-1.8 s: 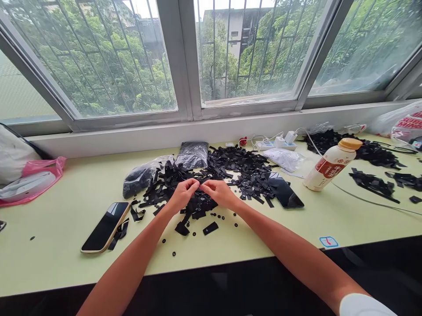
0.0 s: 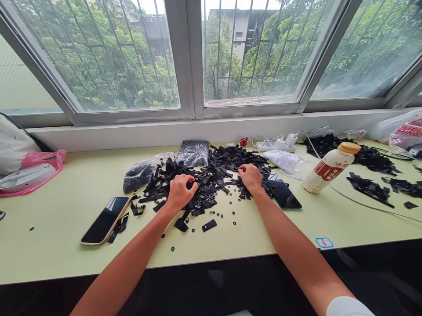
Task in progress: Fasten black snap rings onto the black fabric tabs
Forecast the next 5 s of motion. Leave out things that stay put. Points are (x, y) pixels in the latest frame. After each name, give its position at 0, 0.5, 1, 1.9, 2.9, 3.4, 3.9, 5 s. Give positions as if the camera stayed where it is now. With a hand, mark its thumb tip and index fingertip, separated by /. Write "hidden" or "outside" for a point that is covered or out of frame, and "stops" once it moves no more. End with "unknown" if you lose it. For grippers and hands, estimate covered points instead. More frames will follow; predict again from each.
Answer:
black fabric tab: (239, 170) (208, 180) (203, 185) (202, 186) hidden hidden hidden hidden
black fabric tab: hidden hidden hidden hidden hidden (231, 158) (210, 175) (219, 168)
left hand: (196, 183)/(195, 183) (208, 187)/(208, 182) (206, 187)/(205, 194) (204, 186)/(205, 190) (193, 183)/(195, 179) (197, 182)/(199, 177) (211, 184)/(211, 177) (210, 180)/(212, 191)
right hand: (240, 169)/(239, 170) (211, 177)/(209, 176) (206, 183)/(203, 187) (203, 183)/(203, 185) (237, 160)/(242, 159) (233, 155)/(230, 160) (214, 169)/(207, 168) (220, 168)/(219, 164)

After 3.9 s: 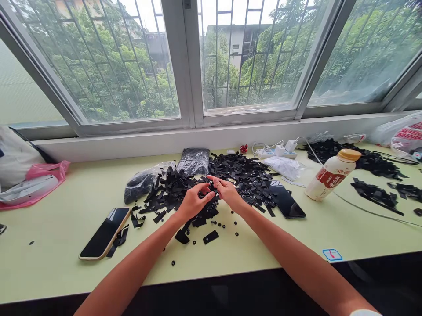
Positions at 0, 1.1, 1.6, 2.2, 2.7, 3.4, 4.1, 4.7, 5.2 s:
black fabric tab: (211, 184) (220, 177) (218, 184) (214, 183) (210, 191) (215, 184) (207, 187) (207, 194) (209, 186)
left hand: (212, 193)/(212, 186) (212, 189)/(214, 200) (216, 209)/(217, 207) (209, 193)/(210, 196) (211, 195)/(213, 195) (206, 189)/(207, 190) (201, 183)/(199, 183) (205, 192)/(207, 192) (207, 194)/(206, 197)
right hand: (215, 178)/(207, 176) (221, 177)/(219, 173) (218, 180)/(219, 187) (215, 184)/(214, 183) (210, 191)/(212, 196) (217, 179)/(224, 193) (211, 188)/(213, 196) (208, 193)/(212, 201) (211, 187)/(213, 192)

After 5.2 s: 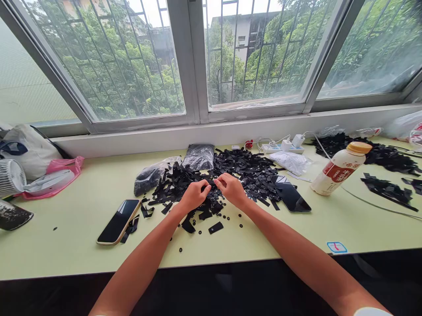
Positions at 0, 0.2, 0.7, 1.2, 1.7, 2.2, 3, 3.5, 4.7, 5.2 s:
black fabric tab: hidden hidden hidden hidden hidden hidden hidden (231, 163) (213, 183) (212, 182)
right hand: (215, 181)/(217, 186) (214, 180)/(220, 188) (214, 183)/(218, 192) (215, 181)/(218, 190) (213, 183)/(217, 192) (214, 180)/(216, 192) (212, 183)/(214, 188) (231, 164)/(229, 163) (214, 185)/(209, 183) (212, 184)/(208, 179)

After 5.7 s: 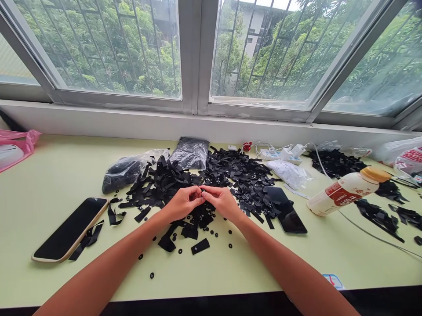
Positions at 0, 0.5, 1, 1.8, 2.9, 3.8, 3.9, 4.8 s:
black fabric tab: hidden hidden hidden hidden (202, 184) (204, 197) stops
left hand: (205, 198)/(199, 202) (205, 198)/(203, 206) (206, 200)/(200, 212) (203, 201)/(196, 208) (198, 187)/(199, 179) (208, 200)/(204, 210) (208, 200)/(205, 210) (204, 199)/(200, 209)
right hand: (203, 194)/(198, 187) (201, 195)/(197, 190) (203, 192)/(196, 199) (204, 189)/(208, 204) (209, 188)/(206, 181) (205, 192)/(208, 203) (204, 195)/(208, 206) (204, 190)/(206, 209)

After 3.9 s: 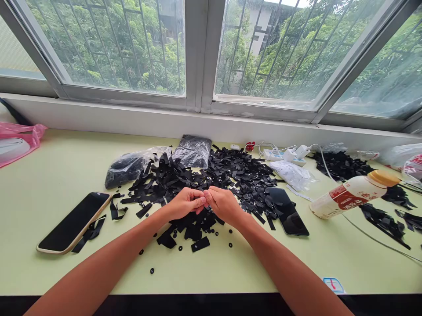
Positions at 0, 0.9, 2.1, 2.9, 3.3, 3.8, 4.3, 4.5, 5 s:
black fabric tab: hidden hidden (239, 172) (204, 186) (206, 195) (204, 202) (204, 199) (202, 190) (231, 179)
left hand: (209, 199)/(206, 208) (205, 198)/(201, 208) (204, 193)/(204, 196) (206, 193)/(202, 202) (210, 201)/(207, 208) (210, 209)/(209, 217) (207, 202)/(204, 211) (204, 192)/(196, 199) (204, 193)/(204, 197)
right hand: (205, 193)/(208, 204) (206, 189)/(207, 207) (239, 172)/(238, 169) (207, 188)/(208, 186) (207, 192)/(210, 202) (204, 199)/(209, 214) (205, 190)/(207, 209) (206, 189)/(210, 201) (228, 177)/(226, 172)

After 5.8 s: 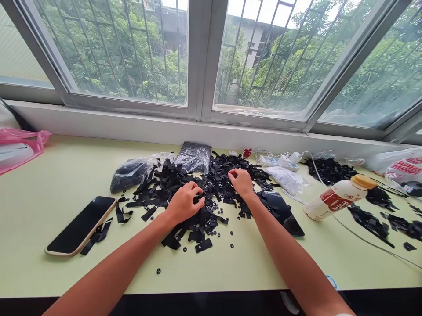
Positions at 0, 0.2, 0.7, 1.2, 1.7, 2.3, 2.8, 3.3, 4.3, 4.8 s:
black fabric tab: (230, 176) (218, 182) (207, 196) (208, 200) (220, 186) hidden hidden hidden hidden hidden
black fabric tab: hidden hidden hidden hidden hidden (231, 168) (213, 179) (215, 186) (209, 192) (202, 191)
left hand: (204, 198)/(204, 194) (205, 194)/(206, 175) (210, 199)/(205, 207) (211, 202)/(209, 210) (202, 187)/(194, 196) (205, 199)/(201, 201) (204, 196)/(206, 175) (206, 195)/(205, 197) (208, 199)/(206, 205) (202, 189)/(200, 192)
right hand: (230, 174)/(228, 175) (218, 183)/(215, 182) (209, 193)/(210, 200) (210, 195)/(209, 208) (218, 184)/(216, 181) (228, 169)/(229, 169) (216, 181)/(214, 180) (215, 188)/(213, 185) (212, 186)/(214, 199) (205, 195)/(203, 199)

